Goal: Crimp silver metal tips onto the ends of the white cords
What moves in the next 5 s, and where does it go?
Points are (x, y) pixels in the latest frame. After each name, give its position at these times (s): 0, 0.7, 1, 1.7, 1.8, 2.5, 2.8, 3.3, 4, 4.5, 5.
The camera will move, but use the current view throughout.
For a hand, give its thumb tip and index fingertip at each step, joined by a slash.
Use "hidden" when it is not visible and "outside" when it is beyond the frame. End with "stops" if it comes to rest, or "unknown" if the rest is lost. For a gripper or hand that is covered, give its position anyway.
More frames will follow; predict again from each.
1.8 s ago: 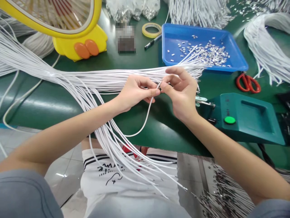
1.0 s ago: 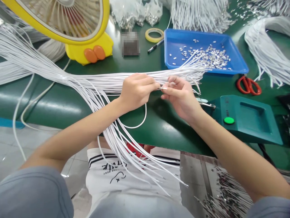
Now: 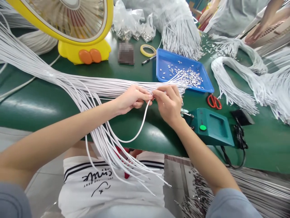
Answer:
white cord: (133, 139) (131, 129) (133, 133) (139, 132) (139, 132) (139, 131) (138, 131) (142, 136) (115, 149) (131, 148) (138, 148)
left hand: (155, 99)/(153, 101) (149, 95)/(149, 100) (152, 96)/(156, 97) (172, 112)/(175, 105) (172, 114)/(174, 106) (169, 114)/(174, 106) (170, 112)/(173, 106) (192, 109)/(193, 96) (208, 137)/(192, 133) outside (135, 99)/(133, 97)
right hand: (157, 93)/(150, 93) (154, 98)/(155, 101) (168, 94)/(162, 95) (185, 116)/(185, 115) (184, 116)/(185, 115) (183, 115)/(184, 117) (192, 106)/(188, 110) (207, 99)/(195, 94) (152, 109)/(146, 109) (152, 107)/(144, 108) (158, 108)/(149, 111)

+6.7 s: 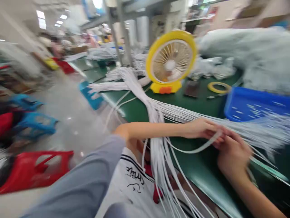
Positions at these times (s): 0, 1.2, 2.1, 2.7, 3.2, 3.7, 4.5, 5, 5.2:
white cord: (190, 152) (184, 157) stops
left hand: (222, 125)/(217, 131) (223, 151)/(210, 144) (224, 146)/(209, 140) (223, 147)/(209, 141) (226, 144)/(211, 141) (224, 146)/(211, 142) (225, 147)/(211, 142) (226, 143)/(210, 139) (225, 147)/(209, 139)
right hand: (218, 135)/(218, 130) (224, 138)/(228, 131) (223, 138)/(226, 131) (219, 135)/(227, 131) (225, 139)/(227, 130) (224, 137)/(229, 127) (216, 135)/(225, 130) (225, 138)/(229, 131) (230, 138)/(230, 131)

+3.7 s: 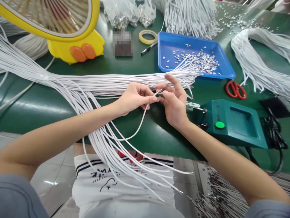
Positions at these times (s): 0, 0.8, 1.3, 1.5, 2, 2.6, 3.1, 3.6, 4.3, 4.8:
left hand: (164, 101)/(154, 102) (165, 102)/(153, 101) (164, 98)/(152, 99) (165, 102)/(151, 100) (164, 104)/(148, 101) (166, 100)/(153, 101) (167, 100)/(153, 101) (166, 98)/(154, 103) (165, 98)/(155, 105) (165, 101)/(154, 107)
right hand: (162, 91)/(164, 76) (155, 91)/(162, 81) (163, 90)/(165, 80) (167, 88)/(166, 80) (156, 92)/(162, 83) (165, 86)/(161, 84) (157, 91)/(158, 95) (165, 90)/(160, 82) (166, 88)/(158, 88) (160, 91)/(158, 94)

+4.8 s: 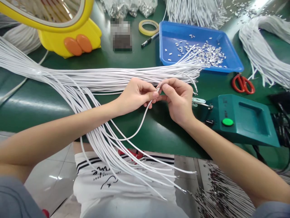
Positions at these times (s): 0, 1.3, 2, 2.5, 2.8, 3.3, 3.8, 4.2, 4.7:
white cord: (134, 136) (134, 132) (128, 126) (131, 134) (131, 134) (132, 128) (131, 131) (130, 138) (131, 137)
left hand: (168, 96)/(156, 102) (169, 95)/(156, 95) (154, 88)/(156, 93) (162, 77)/(155, 85) (159, 83)/(156, 88) (154, 88)/(153, 92) (159, 77)/(154, 80) (164, 86)/(159, 92) (166, 87)/(157, 96)
right hand: (162, 85)/(160, 88) (159, 88)/(157, 88) (159, 89)/(164, 99) (165, 82)/(164, 66) (164, 81)/(156, 73) (158, 86)/(160, 92) (168, 79)/(165, 78) (164, 83)/(161, 71) (160, 84)/(159, 73)

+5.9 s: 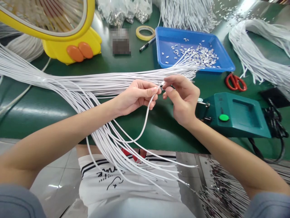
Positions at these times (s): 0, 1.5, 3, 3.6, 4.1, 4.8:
white cord: (139, 137) (144, 136) (142, 129) (135, 161) (128, 156) hidden
left hand: (168, 88)/(159, 96) (173, 95)/(167, 94) (175, 101)/(177, 95) (223, 147)/(225, 148) outside (139, 105)/(143, 104)
right hand: (166, 87)/(164, 80) (199, 96)/(196, 98) (206, 91)/(197, 90) (213, 97)/(195, 98) (150, 114)/(139, 116) (146, 122)/(136, 122)

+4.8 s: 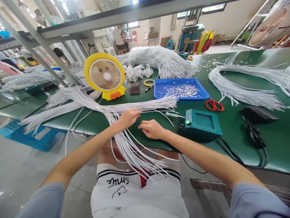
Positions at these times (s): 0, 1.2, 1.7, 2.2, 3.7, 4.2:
white cord: (129, 115) (148, 135) (142, 136) (139, 133) (135, 132) (138, 134)
left hand: (138, 117)/(141, 118) (159, 134)/(159, 141) (155, 122)/(155, 126) (147, 109)/(148, 111) (148, 113)/(148, 117) (148, 111)/(148, 114)

